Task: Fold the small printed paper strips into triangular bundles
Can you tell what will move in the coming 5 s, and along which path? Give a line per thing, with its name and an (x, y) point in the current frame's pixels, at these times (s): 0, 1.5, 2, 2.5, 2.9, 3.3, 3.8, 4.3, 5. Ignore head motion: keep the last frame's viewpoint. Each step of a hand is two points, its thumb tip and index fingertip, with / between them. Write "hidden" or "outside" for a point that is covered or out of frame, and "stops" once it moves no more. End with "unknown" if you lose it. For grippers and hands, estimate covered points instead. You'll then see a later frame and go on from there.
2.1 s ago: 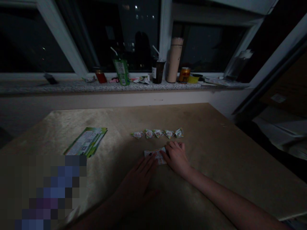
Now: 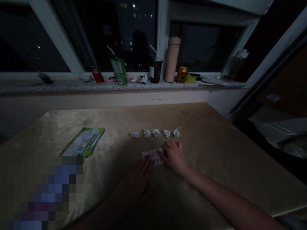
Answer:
small printed paper strip: (153, 157) (153, 158) (153, 158) (153, 154) (153, 149) stops
left hand: (155, 189)/(155, 164) (154, 191)/(156, 163) (155, 193)/(158, 164) (155, 187)/(157, 161) (150, 181)/(152, 156) (151, 186)/(151, 157) (153, 185)/(151, 157) (153, 183)/(150, 156) (149, 184)/(148, 158)
right hand: (160, 151)/(164, 154) (160, 152)/(159, 152) (161, 152)/(159, 152) (161, 173)/(154, 159) (161, 175)/(152, 158) (155, 172)/(148, 158) (156, 171)/(149, 156) (163, 165)/(155, 157) (164, 161)/(158, 157)

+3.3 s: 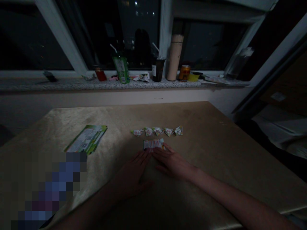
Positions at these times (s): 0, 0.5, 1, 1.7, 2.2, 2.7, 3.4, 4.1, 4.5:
small printed paper strip: (154, 146) (154, 146) (153, 146) (154, 147) (154, 147) (154, 147) (153, 156) (153, 153) (157, 153)
left hand: (152, 182)/(152, 155) (154, 181)/(152, 155) (154, 180)/(151, 154) (150, 180)/(150, 155) (149, 179)/(148, 156) (148, 179)/(147, 157) (149, 169)/(148, 151) (149, 161)/(152, 159) (148, 170)/(155, 154)
right hand: (156, 169)/(149, 155) (158, 169)/(150, 154) (164, 162)/(156, 155) (165, 158)/(159, 154) (168, 157)/(161, 155) (167, 157)/(160, 154) (160, 168)/(154, 160) (159, 160)/(158, 161) (160, 150)/(164, 157)

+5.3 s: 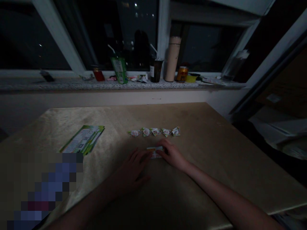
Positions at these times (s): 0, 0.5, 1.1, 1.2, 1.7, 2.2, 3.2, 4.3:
left hand: (149, 176)/(155, 156) (152, 185)/(156, 157) unknown
right hand: (158, 151)/(156, 148) (157, 153)/(151, 151) (156, 153)/(151, 152) (156, 153)/(151, 152) (156, 152)/(150, 152) (156, 152)/(151, 152) (156, 164)/(152, 153) (158, 178)/(152, 155)

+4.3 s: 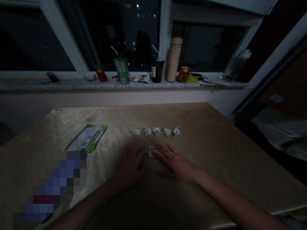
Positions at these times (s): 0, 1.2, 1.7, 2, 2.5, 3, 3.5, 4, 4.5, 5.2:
left hand: (148, 164)/(148, 156) (144, 169)/(153, 159) (145, 170)/(152, 158) (149, 175)/(151, 158) (148, 179)/(153, 158) (149, 179)/(153, 156) (152, 181)/(154, 156) (153, 178)/(153, 159) (153, 172)/(155, 159) (155, 179)/(155, 158)

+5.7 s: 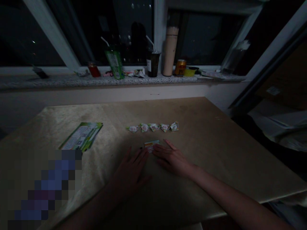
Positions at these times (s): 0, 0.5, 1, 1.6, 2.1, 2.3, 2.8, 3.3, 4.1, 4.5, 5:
left hand: (151, 176)/(151, 154) (150, 178)/(150, 155) (151, 179)/(151, 154) (154, 181)/(154, 152) (153, 180)/(154, 153) (154, 183)/(154, 153) (153, 178)/(154, 153) (147, 165)/(146, 143) (148, 167)/(152, 149) (149, 170)/(150, 150) (147, 179)/(153, 156)
right hand: (158, 161)/(151, 152) (162, 154)/(156, 152) (163, 156)/(157, 149) (161, 161)/(154, 153) (160, 160)/(154, 153) (160, 160)/(154, 153) (155, 148)/(151, 142) (152, 148)/(146, 143) (158, 158)/(155, 158) (159, 157)/(156, 157) (158, 162)/(154, 160)

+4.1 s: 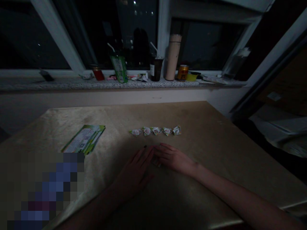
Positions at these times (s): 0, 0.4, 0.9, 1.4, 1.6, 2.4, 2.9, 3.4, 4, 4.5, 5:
small printed paper strip: (154, 157) (154, 154) (153, 155) (152, 152) stops
left hand: (151, 172)/(155, 153) (151, 175)/(153, 155) (150, 185)/(156, 161) (151, 192)/(156, 159) (149, 191)/(154, 159) (153, 187)/(156, 160) (153, 189)/(156, 160) (154, 190)/(156, 160) (154, 188)/(156, 161) (155, 191)/(158, 161) (154, 188)/(158, 162)
right hand: (160, 163)/(157, 162) (162, 162)/(158, 161) (161, 167)/(157, 165) (158, 157)/(162, 156) (157, 154)/(162, 155) (155, 153)/(163, 153) (155, 152)/(163, 153) (155, 151)/(163, 153) (155, 152)/(163, 153) (155, 153)/(163, 153) (156, 158)/(163, 152)

